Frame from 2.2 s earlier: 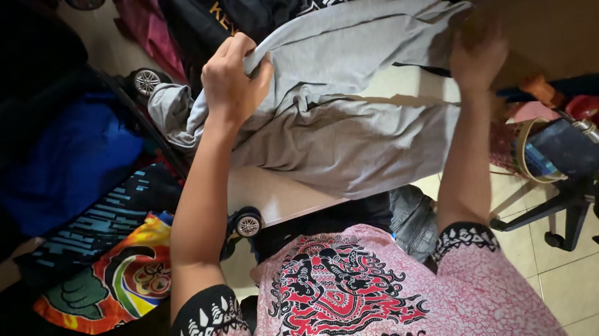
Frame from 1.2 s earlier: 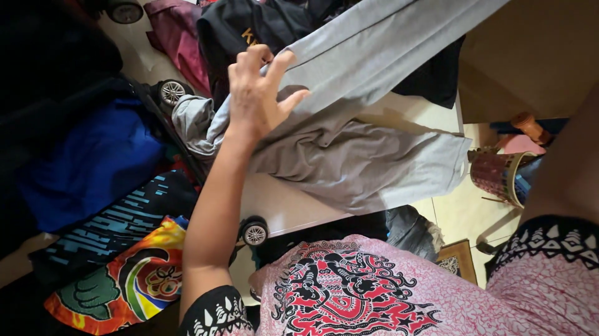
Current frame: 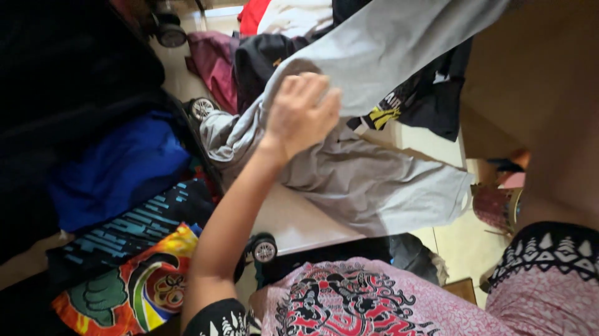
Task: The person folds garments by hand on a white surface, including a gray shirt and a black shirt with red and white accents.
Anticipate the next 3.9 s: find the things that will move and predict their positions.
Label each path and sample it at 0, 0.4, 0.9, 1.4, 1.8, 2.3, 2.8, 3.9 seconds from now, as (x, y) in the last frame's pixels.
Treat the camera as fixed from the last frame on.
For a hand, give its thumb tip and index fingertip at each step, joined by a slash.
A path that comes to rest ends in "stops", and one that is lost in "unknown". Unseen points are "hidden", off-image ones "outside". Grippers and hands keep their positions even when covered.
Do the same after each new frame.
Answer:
gray shirt: (346, 121) (338, 126) (317, 133) (327, 140) (325, 142) (327, 138) (324, 138) (324, 143)
left hand: (332, 102)/(331, 92) (325, 93)/(322, 87) (251, 60)/(261, 72) (360, 29)/(337, 39) (327, 13)/(320, 23) (347, 50)/(336, 31) (324, 44)/(332, 71) (348, 55)/(352, 68)
right hand: (491, 25)/(497, 21) (436, 0)/outside (259, 180)/(246, 156) (383, 78)/(383, 90) (388, 82)/(382, 94) (366, 72)/(361, 87) (375, 71)/(368, 70) (362, 77)/(364, 72)

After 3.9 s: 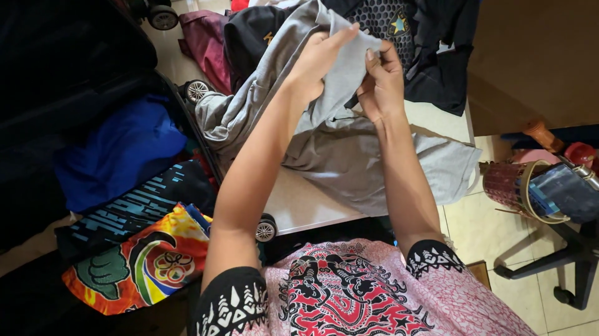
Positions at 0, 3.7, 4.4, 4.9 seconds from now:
gray shirt: (328, 126) (335, 131) (342, 141) (342, 137)
left hand: (355, 28)/(359, 42) (282, 91)/(294, 74) (289, 109)/(250, 79) (275, 105)/(243, 86)
right hand: (370, 53)/(372, 46) (353, 115)/(355, 103) (440, 175)/(469, 167) (446, 177)/(470, 183)

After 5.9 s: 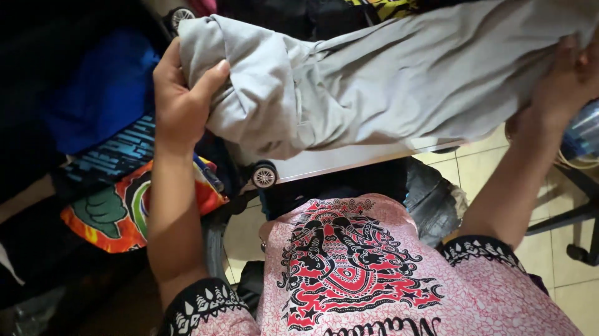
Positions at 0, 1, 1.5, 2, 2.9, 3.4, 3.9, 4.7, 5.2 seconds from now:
gray shirt: (356, 84) (372, 73) (325, 82) (349, 84) (349, 83) (350, 82) (342, 89) (368, 82) (357, 84)
left hand: (225, 67)/(217, 44) (266, 75)/(258, 66) (269, 119)/(263, 49) (300, 74)/(290, 64) (307, 54)/(313, 48) (306, 49)/(308, 39) (312, 73)/(317, 38) (331, 91)/(337, 35) (320, 30)/(301, 41)
right hand: (564, 45)/(577, 37) (308, 60)/(307, 54) (332, 74)/(337, 54) (398, 103)/(418, 81) (408, 108)/(412, 100) (424, 115)/(427, 110) (483, 68)/(500, 71) outside (529, 3)/(526, 23)

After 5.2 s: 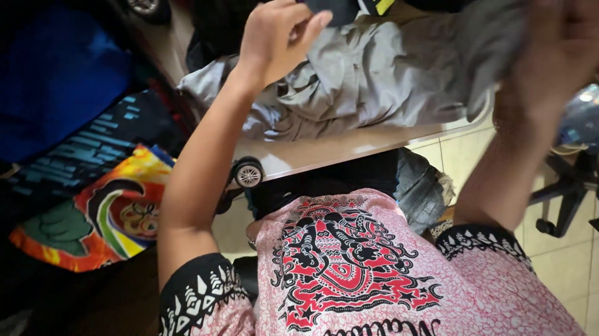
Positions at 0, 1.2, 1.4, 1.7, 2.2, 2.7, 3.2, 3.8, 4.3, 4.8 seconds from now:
gray shirt: (356, 79) (379, 75) (421, 78) (359, 65) (320, 61) (338, 86) (350, 80) (313, 83) (306, 68) (306, 68)
left hand: (321, 21)/(300, 32) outside outside outside (272, 25)/outside (376, 48)/(384, 27) outside (277, 38)/(271, 24) (211, 76)/(217, 64) (215, 81)/(215, 56)
right hand: (535, 3)/(530, 24) (432, 108)/(478, 70) (497, 119)/(567, 104) (374, 120)/(408, 115) (298, 139)/(295, 122) (389, 124)/(395, 105) (387, 132)/(380, 121) (341, 129)/(332, 115) (251, 87)/(271, 85) (263, 84)/(271, 83)

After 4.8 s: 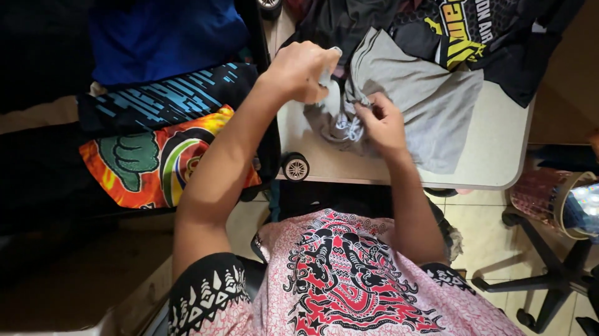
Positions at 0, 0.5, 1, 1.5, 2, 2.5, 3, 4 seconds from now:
gray shirt: (407, 107) (402, 100) (407, 102) (431, 110) (413, 115) (413, 109) (413, 120) (419, 137)
left hand: (318, 90)/(328, 68) (330, 99)/(346, 83) (336, 111)/(356, 103) (415, 95)/(421, 73) (372, 64)/(360, 20) (380, 56)/(381, 38) (414, 67)/(407, 62) (407, 111)/(389, 85)
right hand: (357, 106)/(362, 108) (418, 103)/(416, 99) (446, 96)/(439, 92) (492, 95)/(488, 94) (335, 131)/(339, 108) (366, 166)/(375, 148) (374, 168)/(377, 163) (433, 181)/(438, 179)

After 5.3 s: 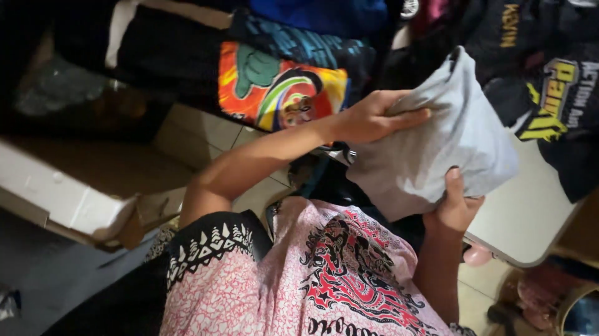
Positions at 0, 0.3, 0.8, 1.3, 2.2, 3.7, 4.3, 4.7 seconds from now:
gray shirt: (435, 145) (383, 92) (178, 114) (112, 99) (64, 11) outside stops
black and maroon KEVIN shirt: (496, 33) (496, 33) (496, 33) (496, 33) (496, 33) outside (421, 90) (412, 139)
left hand: (425, 118)/(435, 107) (318, 119)/(319, 96) (222, 133)/(216, 112) (154, 133)/(79, 73) (138, 52)/(129, 40) (374, 43)/(377, 37) (479, 100)/(482, 99) (480, 67)/(484, 66)
right hand: (452, 170)/(468, 151) (411, 144)/(443, 132) (302, 144)/(300, 90) (240, 115)/(242, 47) (156, 74)/(140, 28) (383, 119)/(393, 104) (408, 133)/(418, 120) (447, 154)/(453, 143)

